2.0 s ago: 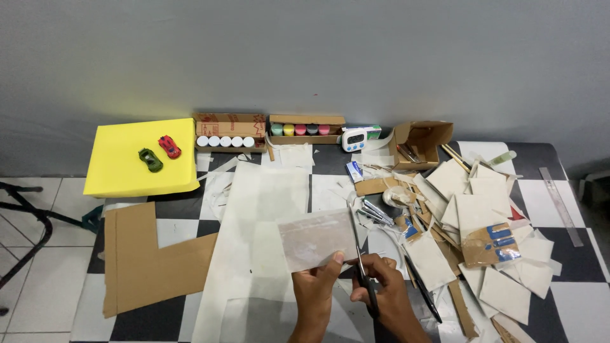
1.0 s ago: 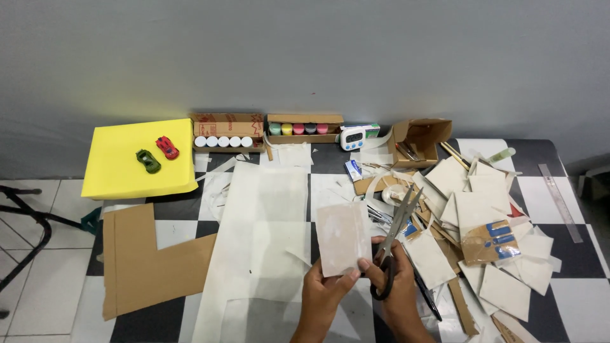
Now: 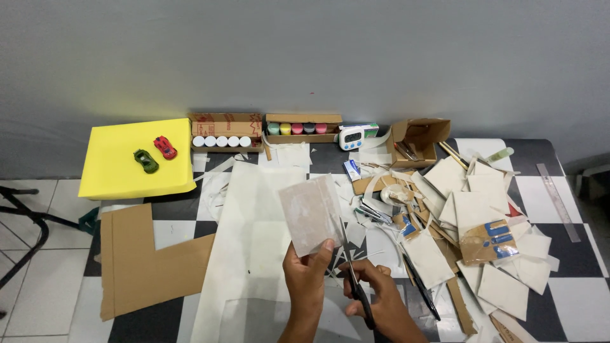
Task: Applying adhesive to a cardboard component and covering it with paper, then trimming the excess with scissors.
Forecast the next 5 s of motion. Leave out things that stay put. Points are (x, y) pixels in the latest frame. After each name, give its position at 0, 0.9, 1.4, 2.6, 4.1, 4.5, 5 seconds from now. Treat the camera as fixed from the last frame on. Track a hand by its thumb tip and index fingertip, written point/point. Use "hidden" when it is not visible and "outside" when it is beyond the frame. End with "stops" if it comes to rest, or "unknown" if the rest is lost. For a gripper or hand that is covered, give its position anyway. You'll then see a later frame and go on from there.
paper-covered cardboard rectangle: (311, 215) (322, 225) (337, 236) (306, 250) (338, 277) (286, 256) (305, 252)
black-handled scissors: (352, 272) (357, 265) (366, 262) (377, 284) (370, 275) stops
wide white paper offcut: hidden hidden hidden (340, 262) hidden (329, 278) (413, 260)
left hand: (331, 243)/(318, 228) (340, 252)/(330, 235) (349, 264)/(343, 251) (310, 272)/(308, 258) (332, 282)/(329, 270) (280, 259)/(276, 250) (293, 253)/(288, 277)
right hand: (349, 309)/(340, 270) (347, 298)/(345, 266) (354, 293)/(354, 265) (371, 289)/(391, 275) (346, 272)/(355, 279) (353, 260)/(346, 256) (430, 249)/(430, 251)

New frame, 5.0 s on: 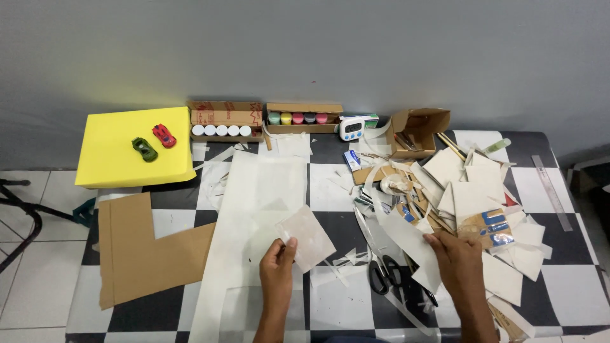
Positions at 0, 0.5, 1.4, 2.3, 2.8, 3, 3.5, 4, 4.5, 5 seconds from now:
paper-covered cardboard rectangle: (306, 238) (329, 238) (328, 228) (327, 231) (358, 256) (358, 257) (356, 257) (345, 247) (358, 249) (351, 246)
wide white paper offcut: (412, 246) (396, 277) (417, 281) (391, 278) (373, 273) (371, 273) (363, 271) (360, 266) (350, 266) (392, 245)
left hand: (294, 239)/(289, 262) (315, 240)/(303, 228) (333, 252)/(330, 230) (325, 225)/(314, 202) (351, 242)/(360, 236) (362, 258)/(359, 235) (347, 250)/(347, 232) (339, 247)/(334, 223) (343, 243)/(345, 241) (336, 254)/(346, 258)
right hand: (429, 236)/(428, 238) (396, 259)/(392, 255) (354, 267)/(348, 266) (410, 271)/(408, 272) (369, 245)/(376, 243) (364, 250)/(379, 231) (367, 260)/(373, 242) (371, 255)/(370, 243) (372, 254)/(373, 242) (397, 243)/(392, 235)

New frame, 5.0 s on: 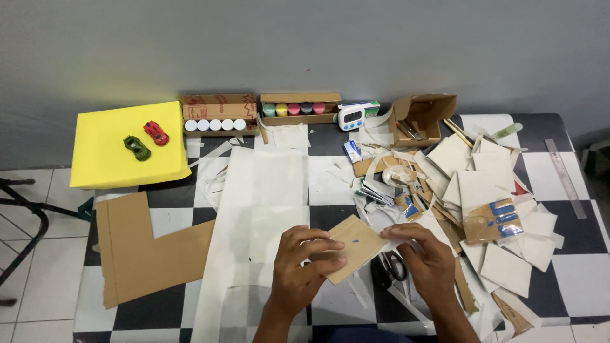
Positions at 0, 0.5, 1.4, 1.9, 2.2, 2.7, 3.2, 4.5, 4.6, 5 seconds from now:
paper-covered cardboard rectangle: (349, 248) (321, 248) (329, 232) stops
large translucent white paper sheet: (255, 242) (255, 242) (255, 242) (255, 242) (255, 242) (255, 242) (255, 242) (259, 236) (257, 232) (240, 232)
wide white paper offcut: (393, 243) (414, 260) (360, 276) (322, 260) (283, 264) hidden hidden (283, 260) (283, 260) (194, 297)
left hand: (333, 256)/(343, 261) (310, 243)/(305, 230) (354, 292)/(345, 271) (298, 263)/(291, 265) (269, 263)/(264, 260) (310, 229)/(299, 211) (328, 233)/(315, 208) (253, 186)/(254, 188) (233, 188)/(235, 189) (182, 192)/(181, 189)
right hand: (398, 241)/(392, 233) (430, 250)/(437, 241) (379, 266)/(377, 257) (390, 259)/(397, 252) (393, 265)/(395, 259) (389, 260)/(390, 260) (356, 274)/(352, 269) (344, 277)/(346, 255) (347, 275)/(351, 255) (321, 259)/(337, 221)

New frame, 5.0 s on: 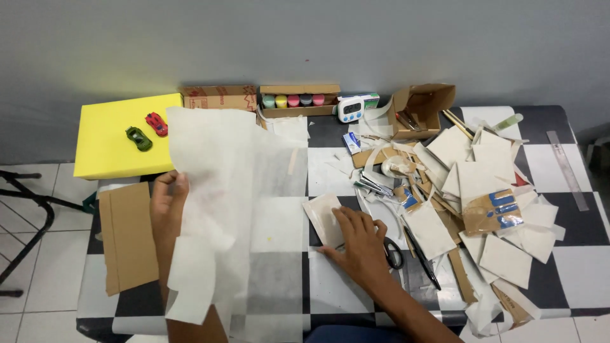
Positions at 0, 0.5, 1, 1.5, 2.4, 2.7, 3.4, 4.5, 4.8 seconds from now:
paper-covered cardboard rectangle: (327, 219) (334, 213) (345, 218) (349, 225) (365, 226) (368, 226) (350, 229) (390, 215) (398, 215)
large translucent white paper sheet: (238, 219) (244, 228) (262, 234) (309, 232) (314, 231) (319, 229) (280, 229) (289, 220) (287, 219)
wide white paper offcut: (192, 278) (133, 298) hidden hidden hidden hidden hidden hidden hidden
left hand: (181, 178)/(181, 176) (173, 204)/(155, 185) (304, 252)/(296, 227) (353, 258)/(351, 234) (273, 240)/(247, 217) (263, 235)/(260, 226) (231, 254)/(194, 228) (322, 265)/(315, 234) (349, 310)/(346, 263)
right hand: (320, 248)/(336, 211) (334, 242)/(343, 194) (336, 248)/(355, 200) (356, 229)/(357, 210) (367, 230)/(368, 212) (372, 226)/(378, 196) (356, 233)/(353, 204) (402, 229)/(403, 227) (410, 232)/(409, 227)

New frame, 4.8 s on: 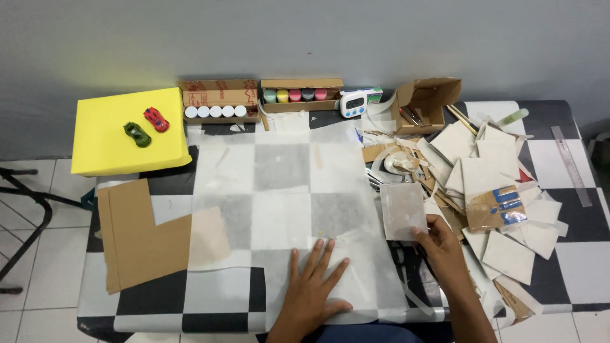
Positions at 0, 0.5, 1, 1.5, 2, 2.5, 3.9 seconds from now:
paper-covered cardboard rectangle: (403, 212) (374, 244) (365, 254) stops
large translucent white paper sheet: (290, 215) (279, 203) stops
black pen: (427, 252) (427, 252) (427, 252) (427, 252) (427, 252) (420, 238) (426, 260)
left hand: (352, 307)/(349, 259) (340, 276)/(336, 235) (339, 266)/(334, 227) (369, 291)/(365, 246) (366, 285)/(361, 247) (364, 279)/(359, 244) (358, 277)/(356, 241)
right hand: (415, 229)/(413, 224) (386, 260)/(387, 251) (377, 267)/(382, 255) (373, 269)/(382, 255) (393, 263)/(400, 238) (421, 250)/(427, 236) (366, 267)/(363, 253)

